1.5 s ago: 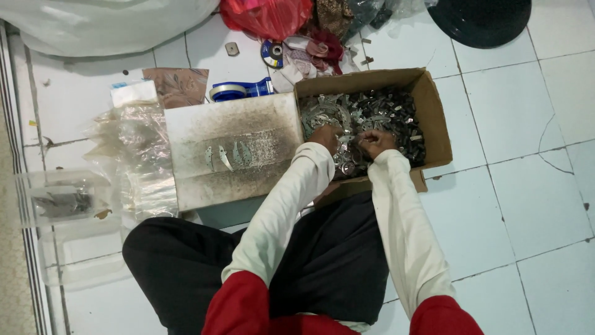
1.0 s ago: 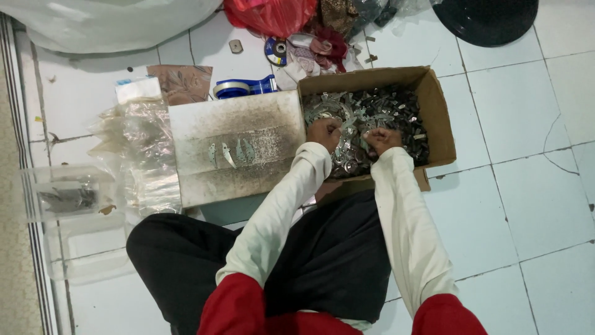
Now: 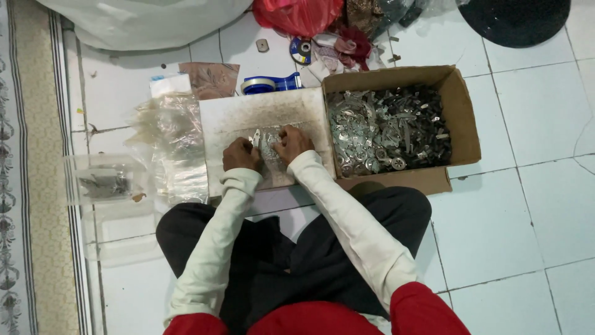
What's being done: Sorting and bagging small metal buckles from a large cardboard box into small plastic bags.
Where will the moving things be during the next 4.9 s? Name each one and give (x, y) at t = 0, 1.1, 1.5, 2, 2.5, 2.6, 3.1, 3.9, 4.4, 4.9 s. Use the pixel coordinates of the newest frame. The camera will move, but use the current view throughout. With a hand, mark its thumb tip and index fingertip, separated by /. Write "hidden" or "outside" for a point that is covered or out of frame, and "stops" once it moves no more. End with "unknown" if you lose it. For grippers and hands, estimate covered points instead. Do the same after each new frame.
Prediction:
flat silver metal buckle: hidden hidden (404, 120) (331, 109) (286, 134) hidden hidden hidden hidden hidden
flat silver metal buckle: hidden hidden hidden hidden hidden hidden hidden (368, 103) (345, 112) (272, 141)
left hand: (255, 149)/(253, 147) (391, 127)/(388, 127) (393, 129)/(391, 125) (308, 109)/(308, 106) (253, 131)/(251, 128) (264, 128)/(261, 124) (347, 107)/(350, 108) (351, 100)/(349, 107) (323, 111)/(324, 109) (253, 140)/(253, 137)
right hand: (276, 143)/(280, 136) (397, 120)/(402, 121) (412, 121)/(410, 119) (333, 113)/(335, 108) (290, 133)/(290, 127) (306, 122)/(305, 116) (367, 109)/(362, 105) (367, 110)/(366, 108) (346, 107)/(349, 104) (272, 143)/(275, 137)

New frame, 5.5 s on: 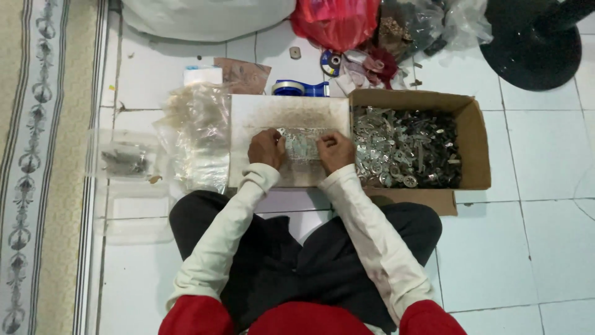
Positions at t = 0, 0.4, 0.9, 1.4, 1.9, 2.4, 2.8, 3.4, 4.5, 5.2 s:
flat silver metal buckle: hidden hidden (389, 129) (401, 123) (392, 116) (301, 132) hidden hidden hidden hidden
flat silver metal buckle: hidden hidden hidden hidden (360, 119) (286, 128) hidden hidden hidden hidden
flat silver metal buckle: hidden hidden hidden hidden hidden hidden hidden hidden (399, 105) (307, 127)
left hand: (284, 140)/(281, 139) (366, 137)/(368, 134) (365, 128)/(363, 135) (376, 123)/(375, 124) (357, 121)/(357, 117) (283, 129)/(283, 127) (297, 129)/(297, 122) (379, 114)/(378, 117) (382, 109)/(384, 112) (297, 129)/(299, 127)
right hand: (319, 140)/(323, 138) (404, 131)/(405, 129) (389, 135)/(392, 134) (398, 130)/(402, 130) (389, 125)/(393, 122) (301, 140)/(304, 134) (343, 123)/(348, 121) (391, 123)/(390, 118) (399, 110)/(400, 109) (309, 131)/(313, 128)

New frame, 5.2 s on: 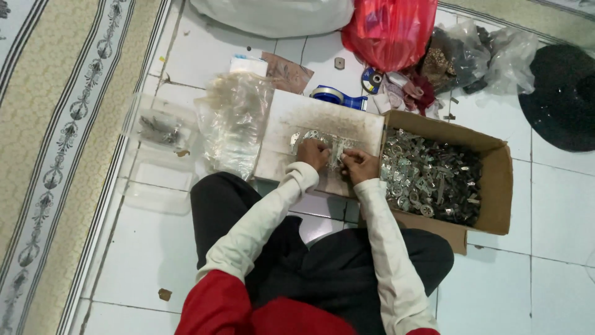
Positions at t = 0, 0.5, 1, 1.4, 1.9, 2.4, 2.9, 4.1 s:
flat silver metal buckle: hidden hidden hidden hidden hidden (407, 140) (329, 137) hidden
flat silver metal buckle: hidden hidden hidden hidden hidden (424, 144) (346, 143) hidden
left hand: (328, 151)/(330, 149) (350, 148)/(350, 146) (403, 144)/(404, 146) (394, 142)/(388, 142) (406, 138)/(397, 143) (404, 139)/(404, 135) (328, 131)/(331, 127) (399, 140)/(399, 141)
right hand: (341, 157)/(346, 153) (379, 153)/(380, 149) (424, 148)/(425, 144) (406, 143)/(409, 139) (420, 141)/(419, 139) (426, 142)/(429, 142) (349, 145)/(350, 138) (431, 149)/(432, 145)

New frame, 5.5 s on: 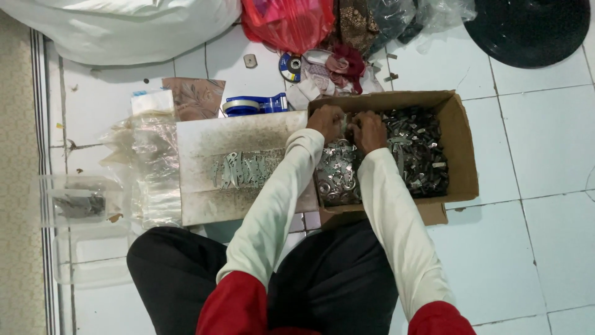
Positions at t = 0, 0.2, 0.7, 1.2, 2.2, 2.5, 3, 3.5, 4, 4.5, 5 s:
flat silver metal buckle: hidden (342, 120) (274, 148) (206, 163) hidden hidden hidden hidden hidden hidden hidden
flat silver metal buckle: hidden (355, 117) (300, 152) (238, 168) hidden hidden hidden hidden hidden hidden hidden
flat silver metal buckle: hidden hidden hidden hidden hidden hidden hidden hidden (288, 137) (224, 149) hidden
flat silver metal buckle: hidden hidden hidden hidden hidden hidden hidden (351, 113) (324, 123) (255, 154) hidden
left hand: (341, 119)/(343, 117) (340, 118)/(342, 117) (273, 148)/(274, 142) (206, 164)/(203, 156) (329, 126)/(325, 130) (329, 122)/(326, 129) (329, 120)/(325, 130) (332, 119)/(332, 123) (287, 132)/(288, 125) (224, 156)/(224, 151) (190, 199)/(190, 201)
right hand: (351, 124)/(356, 122) (354, 122)/(358, 117) (302, 157)/(305, 149) (240, 170)/(242, 163) (344, 120)/(347, 116) (344, 120)/(345, 117) (349, 120)/(349, 117) (351, 113)/(354, 111) (325, 122)/(331, 116) (254, 155)/(259, 149) (258, 168)/(264, 163)

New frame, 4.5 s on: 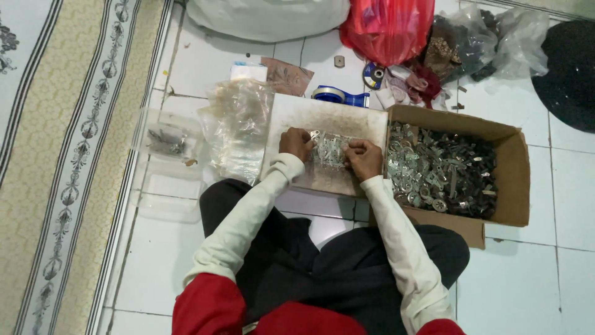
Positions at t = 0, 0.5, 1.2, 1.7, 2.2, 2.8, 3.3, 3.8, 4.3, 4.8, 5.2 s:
small clear plastic bag: hidden hidden (239, 129) (238, 134) (297, 163) (311, 172) (316, 186) (307, 179) (283, 187) (289, 176) (289, 175)
left hand: (312, 144)/(312, 140) (279, 173)/(277, 176) (246, 135)/(236, 127) (236, 130)/(235, 128) (258, 145)/(259, 143) (314, 189)/(299, 177) (305, 183)/(307, 181) (294, 186)/(294, 177) (261, 184)/(265, 174) (280, 177)/(282, 171) (282, 177)/(283, 170)
right hand: (344, 150)/(348, 146) (345, 162)/(349, 160) (347, 163)/(352, 161) (345, 162)/(350, 159) (328, 182)/(318, 173) (314, 182)/(319, 181) (318, 194)/(328, 191) (312, 186)/(315, 182) (290, 190)/(292, 183) (331, 162)/(344, 157) (331, 158)/(340, 153)

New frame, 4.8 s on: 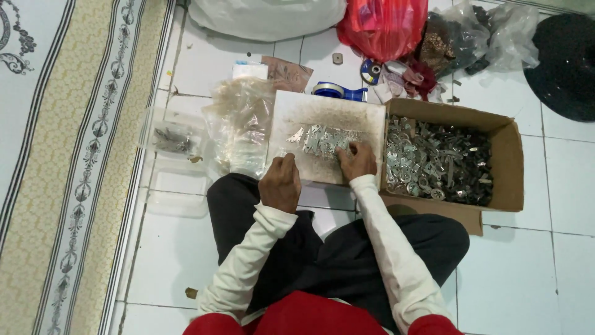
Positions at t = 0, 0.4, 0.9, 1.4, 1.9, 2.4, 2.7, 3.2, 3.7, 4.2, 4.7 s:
small clear plastic bag: (299, 163) (299, 162) (301, 162) (320, 151) (345, 153) (344, 143) (342, 145) (323, 155) (318, 156) (326, 157) (330, 156)
curved silver metal buckle: hidden hidden (338, 142) (345, 137) (359, 134) hidden hidden hidden hidden hidden hidden
curved silver metal buckle: hidden hidden hidden hidden hidden hidden hidden (358, 151) (359, 146) (375, 133) (340, 143)
left hand: (291, 164)/(293, 158) (293, 163)/(293, 157) (296, 163)/(297, 158) (309, 155)/(308, 153) (333, 131)/(334, 131) (328, 124)/(332, 122) (319, 127)/(323, 126) (306, 138)/(310, 136) (307, 138)/(311, 136) (314, 139)/(316, 136) (316, 139)/(320, 138)
right hand: (337, 150)/(349, 145) (337, 147)/(345, 142) (337, 148)/(336, 139) (342, 142)/(346, 138) (356, 135)/(367, 133) (357, 130)/(363, 127) (361, 136)/(364, 131) (351, 152)/(357, 146) (361, 151)/(363, 145) (373, 137)/(372, 132) (342, 143)/(339, 144)

